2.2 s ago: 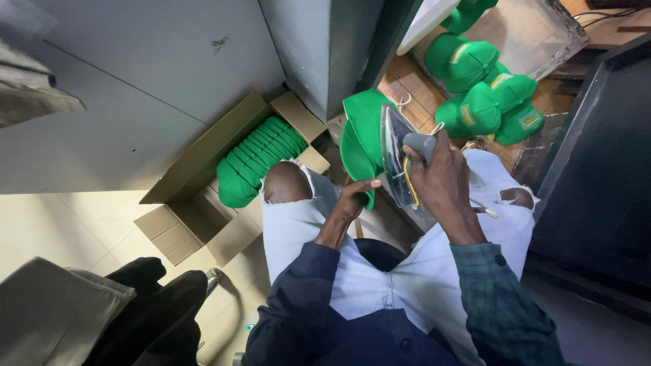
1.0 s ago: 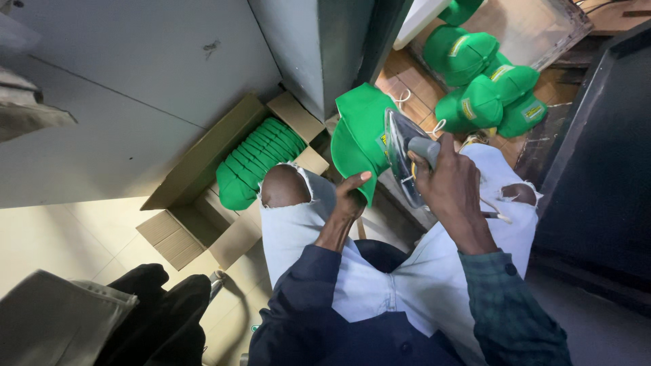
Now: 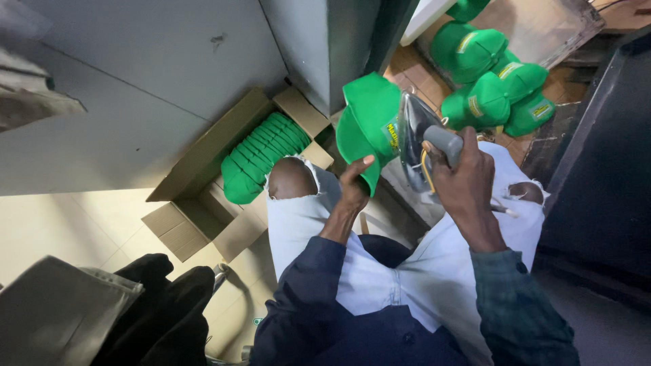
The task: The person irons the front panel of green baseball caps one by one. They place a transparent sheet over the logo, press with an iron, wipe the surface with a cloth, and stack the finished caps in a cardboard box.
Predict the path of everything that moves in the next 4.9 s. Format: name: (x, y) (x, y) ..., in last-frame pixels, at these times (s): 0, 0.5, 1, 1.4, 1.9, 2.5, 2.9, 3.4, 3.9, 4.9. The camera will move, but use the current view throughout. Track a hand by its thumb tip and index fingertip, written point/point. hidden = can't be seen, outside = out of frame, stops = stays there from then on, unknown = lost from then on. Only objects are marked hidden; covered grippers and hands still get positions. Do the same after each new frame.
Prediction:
green baseball cap: (369, 126) (369, 129) (369, 129) (366, 132) (366, 136) (369, 137) (377, 137) (369, 146) (358, 147) (364, 147)
clothes iron: (424, 144) (410, 144) (410, 144) (430, 145) (413, 146) (416, 150) (424, 154) (403, 173) (403, 159) (425, 142)
transparent logo sheet: (392, 134) (390, 133) (388, 131) (386, 130) (384, 129) (386, 131) (392, 137) (381, 151) stops
left hand: (372, 154)/(368, 134) (378, 158)/(372, 133) (378, 158)/(373, 136) (345, 139)/(353, 123) (347, 141)/(358, 127) (355, 138)/(365, 129) (376, 135)/(377, 131) (374, 142)/(372, 142) (371, 145)/(366, 146) (375, 143)/(370, 147)
right hand: (425, 147)/(453, 143) (414, 154)/(435, 142) (410, 148)/(434, 142) (426, 152)/(453, 151) (416, 158)/(434, 149) (421, 154)/(438, 149) (434, 146)/(439, 156) (403, 178)/(410, 172) (396, 175)/(420, 168) (419, 149)/(421, 151)

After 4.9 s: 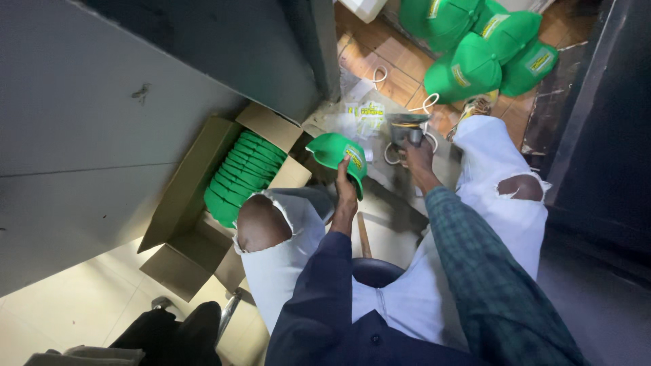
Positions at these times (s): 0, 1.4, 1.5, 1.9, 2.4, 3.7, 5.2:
green baseball cap: (339, 156) (578, 169) (560, 180) (541, 205) (541, 189) (371, 220) (348, 210)
clothes iron: (408, 130) (400, 120) stops
beige cloth: hidden hidden hidden (554, 246) (528, 248) (471, 281) outside
transparent logo sheet: (354, 158) (601, 181) (580, 195) (550, 212) (553, 205) (384, 211) (372, 204)
left hand: (348, 151)/(348, 151) (583, 168)/(544, 170) (563, 188)/(552, 181) (564, 198)/(551, 203) (550, 196)/(541, 191) (339, 237)/(345, 204) (348, 255)/(355, 217)
right hand: (403, 139)/(407, 139) (542, 219)/(545, 213) (523, 230)/(524, 225) (459, 261)/(466, 261) (496, 240)/(504, 250) (520, 245)/(523, 240) (376, 239)/(377, 226)

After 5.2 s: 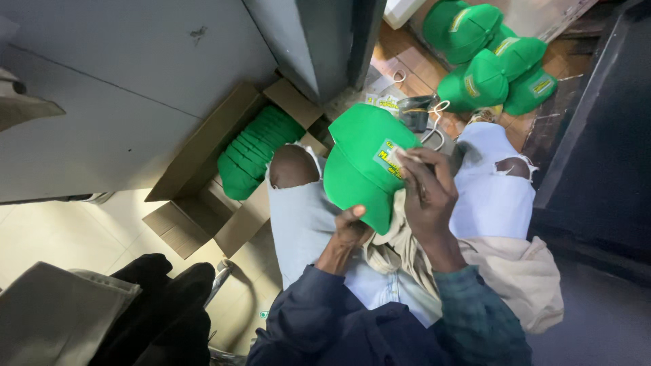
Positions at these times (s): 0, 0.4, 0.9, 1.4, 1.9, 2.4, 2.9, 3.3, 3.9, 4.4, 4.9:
beige cloth: (473, 264) (466, 256) (466, 256) (468, 256) (471, 255) (475, 258) (475, 260) (476, 259) (476, 259) (383, 224) (383, 224)
left hand: (364, 202)/(373, 173) (378, 215)/(380, 181) (387, 219)/(386, 189) (376, 212)/(379, 182) (374, 212)/(378, 184) (354, 187)/(373, 168) (341, 190)/(347, 156) (327, 182)/(342, 154) (325, 180)/(341, 155) (368, 199)/(371, 168) (372, 208)/(375, 178)
right hand: (402, 167)/(404, 157) (391, 152)/(395, 152) (393, 149)/(394, 158) (397, 150)/(398, 157) (395, 148)/(393, 149) (401, 162)/(401, 172) (393, 166)/(395, 176) (400, 162)/(402, 169) (401, 166)/(398, 171) (409, 168)/(414, 158) (405, 155)/(400, 145)

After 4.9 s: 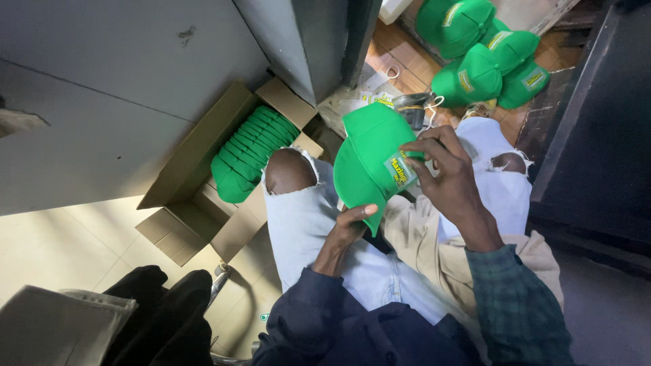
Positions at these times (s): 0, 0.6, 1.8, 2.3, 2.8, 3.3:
green baseball cap: (374, 163) (362, 162) (311, 146) (313, 149) (313, 152) (332, 115)
transparent logo sheet: (401, 168) (391, 168) (346, 120) hidden hidden hidden
left hand: (373, 209)/(374, 178) (344, 186)/(351, 158) (323, 146)/(317, 145) (326, 146)/(318, 146) (330, 152)/(326, 152) (326, 120)/(332, 109)
right hand: (407, 156)/(402, 146) (403, 169)/(404, 170) (346, 135)/(354, 116) (339, 146)/(336, 120) (346, 133)/(346, 130) (347, 120)/(343, 107)

